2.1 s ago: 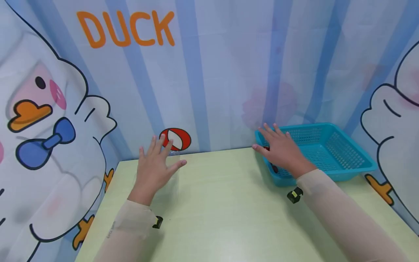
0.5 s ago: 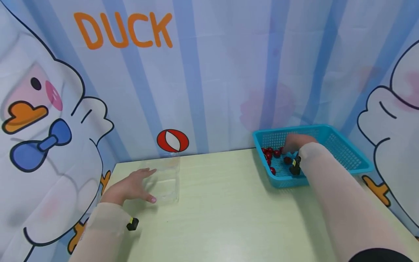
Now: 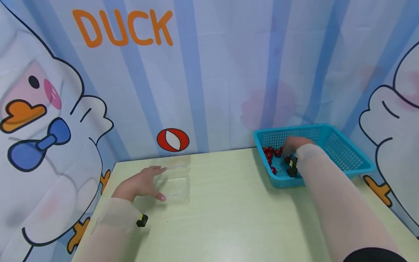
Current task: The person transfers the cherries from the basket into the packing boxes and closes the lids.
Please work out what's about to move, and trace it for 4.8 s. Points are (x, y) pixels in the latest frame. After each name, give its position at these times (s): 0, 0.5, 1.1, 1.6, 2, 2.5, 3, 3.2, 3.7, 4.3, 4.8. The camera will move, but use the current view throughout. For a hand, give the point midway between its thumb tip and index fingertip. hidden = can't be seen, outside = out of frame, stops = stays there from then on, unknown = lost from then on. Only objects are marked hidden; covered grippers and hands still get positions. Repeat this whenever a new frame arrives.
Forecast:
clear plastic packing box: (174, 181) (185, 180) (191, 179) (197, 178) stops
red cherry: (287, 159) (286, 159) (265, 156) (245, 152) (228, 149) (201, 175) (196, 188) (200, 190) stops
left hand: (170, 179) (179, 178) unknown
right hand: (278, 155) (277, 157) (276, 153) (260, 138) (223, 149) (200, 175) (196, 185) (197, 182) (217, 151) (261, 138) (272, 148)

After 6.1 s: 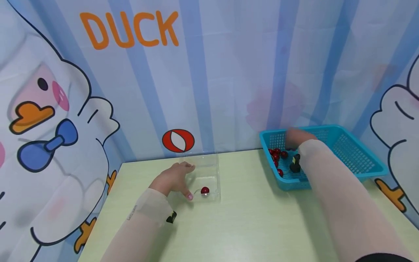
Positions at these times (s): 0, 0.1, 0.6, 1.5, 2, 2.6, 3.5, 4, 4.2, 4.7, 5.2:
red cherry: hidden hidden (249, 134) (204, 187) (198, 188) stops
red cherry: (284, 155) (284, 155) (284, 155) (284, 155) (284, 155) (284, 155) (284, 155) (284, 155) (283, 151) (278, 142) (274, 132)
right hand: (281, 146) (277, 142) (242, 136) (204, 185) (204, 185) (234, 145) (279, 148) (277, 155) (277, 156) (277, 151) (267, 138)

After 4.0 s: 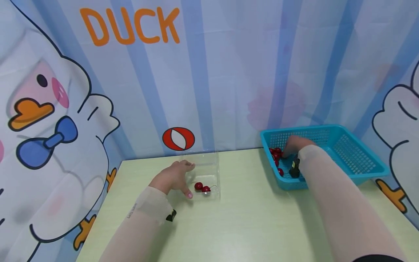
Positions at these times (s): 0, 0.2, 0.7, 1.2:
red cherry: (285, 154) (283, 151) (279, 142) (275, 132)
right hand: (278, 155) (278, 155) (277, 150) (267, 137)

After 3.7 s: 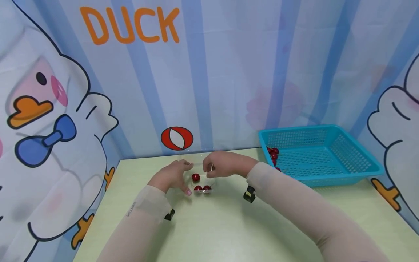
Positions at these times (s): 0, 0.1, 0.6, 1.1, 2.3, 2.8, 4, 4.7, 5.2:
red cherry: (275, 151) (275, 151) (275, 151) (275, 151) (274, 149) (272, 130) (207, 175) (203, 181) (201, 184)
right hand: (206, 172) (211, 167) (244, 140) (267, 139) (267, 150) (263, 136) (205, 174) (198, 182) (217, 159)

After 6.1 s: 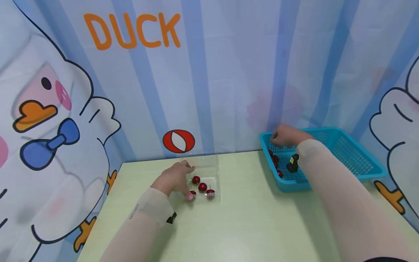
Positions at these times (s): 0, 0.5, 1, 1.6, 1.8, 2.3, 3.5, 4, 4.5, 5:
red cherry: (275, 159) (275, 159) (276, 159) (270, 139) (267, 133) (230, 150) (211, 185) stops
right hand: (268, 143) (270, 155) (271, 156) (265, 145) (260, 139) (226, 152) (208, 172) (241, 143) (263, 143) (263, 151)

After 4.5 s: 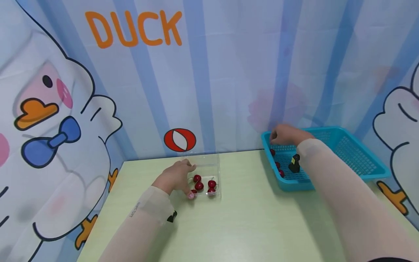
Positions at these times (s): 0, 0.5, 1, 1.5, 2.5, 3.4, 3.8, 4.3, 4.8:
red cherry: (272, 152) (272, 152) (273, 150) (274, 151) (254, 135) (205, 180) (198, 185) (202, 192) (202, 192)
right hand: (265, 142) (264, 151) (264, 155) (266, 156) (249, 138) (203, 183) (200, 187) (222, 160) (262, 145)

